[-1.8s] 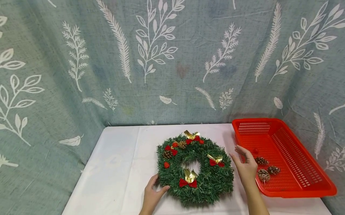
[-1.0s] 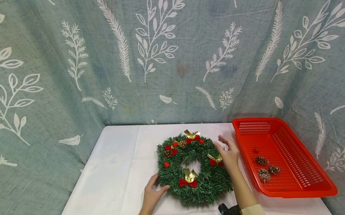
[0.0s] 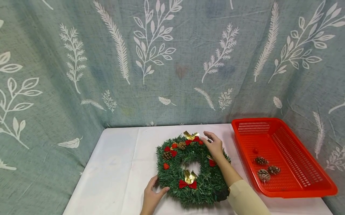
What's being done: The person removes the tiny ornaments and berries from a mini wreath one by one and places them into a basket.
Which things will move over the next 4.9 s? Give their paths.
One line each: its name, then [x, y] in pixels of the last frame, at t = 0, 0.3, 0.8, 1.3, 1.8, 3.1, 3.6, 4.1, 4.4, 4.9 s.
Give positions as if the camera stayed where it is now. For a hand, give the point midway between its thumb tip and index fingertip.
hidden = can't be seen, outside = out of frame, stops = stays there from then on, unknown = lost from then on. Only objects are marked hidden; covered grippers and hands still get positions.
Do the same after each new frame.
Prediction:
small red berry ornament: [201, 143] hidden hidden hidden hidden [208, 137] [213, 138] [224, 140] [231, 141] [246, 140]
right hand: [195, 135] [193, 136] [191, 139] [191, 142] [192, 141] [198, 137] [203, 138] [214, 140] [221, 141] [237, 141]

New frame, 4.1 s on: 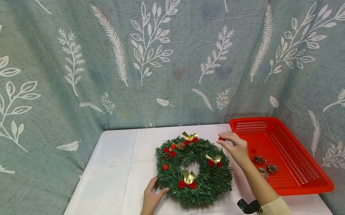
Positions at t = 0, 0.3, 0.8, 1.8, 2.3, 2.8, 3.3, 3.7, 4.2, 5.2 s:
small red berry ornament: [222, 139] [228, 140] [243, 139] [267, 147] [264, 150] [261, 155] [260, 154] stops
right hand: [212, 139] [219, 140] [234, 140] [255, 146] [254, 150] [250, 155] [249, 154] [249, 153] [257, 155] [254, 150]

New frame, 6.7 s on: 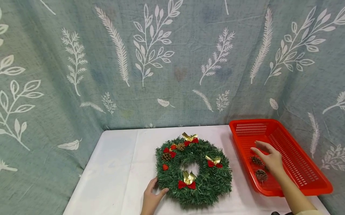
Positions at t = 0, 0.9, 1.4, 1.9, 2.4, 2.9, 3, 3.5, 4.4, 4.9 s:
right hand: [247, 146] [224, 139] [212, 135] [201, 134] [190, 136] [183, 138] [182, 138] [175, 142] [173, 146] [173, 146]

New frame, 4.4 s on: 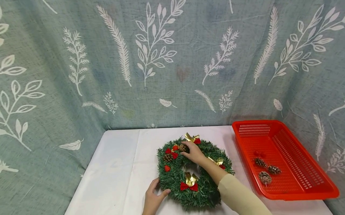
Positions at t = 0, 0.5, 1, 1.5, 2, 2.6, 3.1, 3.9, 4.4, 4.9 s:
golden pine cone: [183, 148] [183, 148] [184, 146] [184, 145] [184, 145] [188, 146] [195, 147] [206, 147] [214, 145] [227, 141]
right hand: [175, 147] [175, 146] [175, 146] [175, 145] [175, 145] [179, 147] [186, 146] [197, 148] [205, 145] [218, 142]

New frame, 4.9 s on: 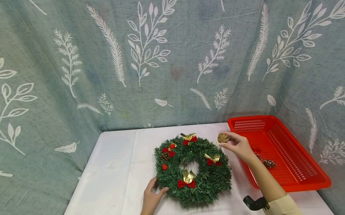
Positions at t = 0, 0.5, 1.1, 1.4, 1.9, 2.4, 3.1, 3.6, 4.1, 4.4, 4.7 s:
golden pine cone: [223, 138] [234, 138] [248, 142] [254, 146] [262, 150] [266, 154] [270, 161] [271, 166] [273, 172] stops
right hand: [214, 139] [225, 139] [238, 142] [244, 146] [252, 150] [255, 154] [260, 162] unknown

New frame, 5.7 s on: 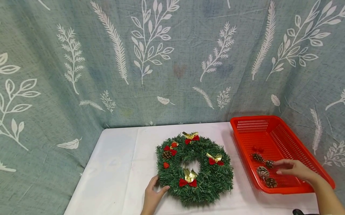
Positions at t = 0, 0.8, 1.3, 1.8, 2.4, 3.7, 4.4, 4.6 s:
right hand: [268, 168] [265, 163] [258, 162] [254, 160] [240, 154] [204, 151] [182, 156] [176, 157]

